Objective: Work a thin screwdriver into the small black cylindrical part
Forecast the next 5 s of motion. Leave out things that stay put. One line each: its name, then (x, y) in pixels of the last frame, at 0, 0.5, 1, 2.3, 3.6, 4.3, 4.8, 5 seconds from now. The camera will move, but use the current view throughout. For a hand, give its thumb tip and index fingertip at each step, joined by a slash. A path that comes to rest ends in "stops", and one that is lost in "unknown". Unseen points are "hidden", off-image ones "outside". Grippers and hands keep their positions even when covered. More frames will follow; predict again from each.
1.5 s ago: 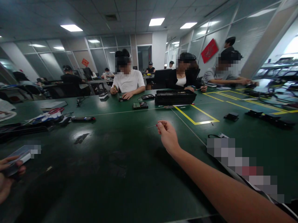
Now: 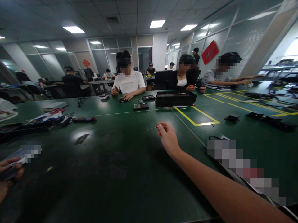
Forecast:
thin red-handled screwdriver: (156, 128) (155, 128) (155, 129) (151, 132) (149, 137) (150, 136) (149, 134) (152, 132)
right hand: (159, 125)/(157, 125) (158, 125)/(157, 125) (157, 126)/(155, 125) (154, 128)/(153, 129) (152, 130)/(149, 135) (154, 131)/(151, 129) (152, 132)/(152, 130) (158, 125)/(155, 129)

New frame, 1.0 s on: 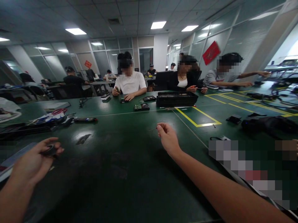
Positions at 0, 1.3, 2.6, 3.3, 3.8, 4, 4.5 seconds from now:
thin red-handled screwdriver: (156, 129) (152, 132) (150, 137) (151, 137) (150, 134) (153, 132) (153, 133)
right hand: (158, 126)/(156, 126) (155, 128)/(154, 129) (153, 131)/(150, 135) (154, 131)/(152, 129) (153, 132)/(152, 130) (158, 125)/(156, 129) (157, 126)/(156, 129)

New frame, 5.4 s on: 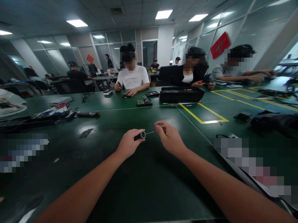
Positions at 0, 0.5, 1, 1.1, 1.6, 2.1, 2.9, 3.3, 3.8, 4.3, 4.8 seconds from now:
small black cylindrical part: (141, 135) (140, 135) (139, 133) (141, 134) (142, 135) (142, 136) (142, 134) (141, 135) (143, 136) (143, 136) (136, 127)
thin red-handled screwdriver: (155, 131) (154, 131) (153, 129) (156, 128) (157, 128) (156, 129) (156, 130) (156, 130) (161, 127) (157, 129) (162, 125)
small metal insert: hidden hidden hidden hidden hidden hidden hidden hidden (146, 136) (146, 136) (155, 141)
left hand: (143, 139)/(145, 130) (143, 138)/(145, 130) (142, 137)/(144, 129) (142, 137)/(145, 128) (142, 138)/(146, 129) (143, 139)/(147, 130) (144, 139)/(146, 130) (143, 138)/(145, 129) (145, 138)/(148, 129) (145, 139)/(147, 130) (140, 129)/(139, 123)
right hand: (157, 127)/(154, 127) (158, 127)/(155, 124) (156, 126)/(156, 126) (160, 122)/(158, 126) (163, 120)/(160, 124) (160, 122)/(158, 126) (160, 123)/(158, 128) (160, 124)/(157, 125) (168, 119)/(166, 123) (161, 121)/(159, 126) (165, 120)/(162, 120)

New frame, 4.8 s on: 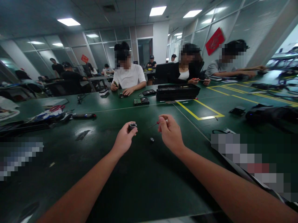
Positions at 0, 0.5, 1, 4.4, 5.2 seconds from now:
small black cylindrical part: (132, 127) (146, 139) (142, 135) hidden (131, 128)
left hand: (136, 128)/(136, 123) (149, 140)/(151, 139) (147, 137)/(147, 138) unknown
right hand: (160, 118)/(158, 119) (154, 123)/(155, 123) (154, 123)/(156, 124) (151, 127)/(151, 126) (152, 125)/(153, 123)

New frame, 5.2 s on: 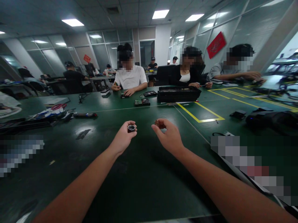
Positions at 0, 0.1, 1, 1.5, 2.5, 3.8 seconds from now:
small black cylindrical part: (131, 128) (134, 130) (137, 136) stops
thin red-handled screwdriver: (156, 124) (155, 125) (152, 128) (150, 130) stops
left hand: (136, 133)/(135, 123) (139, 134)/(139, 126) (140, 139)/(142, 131) stops
right hand: (153, 126)/(154, 124) (152, 127)/(153, 125) (156, 125)/(155, 124) (153, 127)/(153, 126) (151, 126)/(159, 137) (153, 128)/(150, 124)

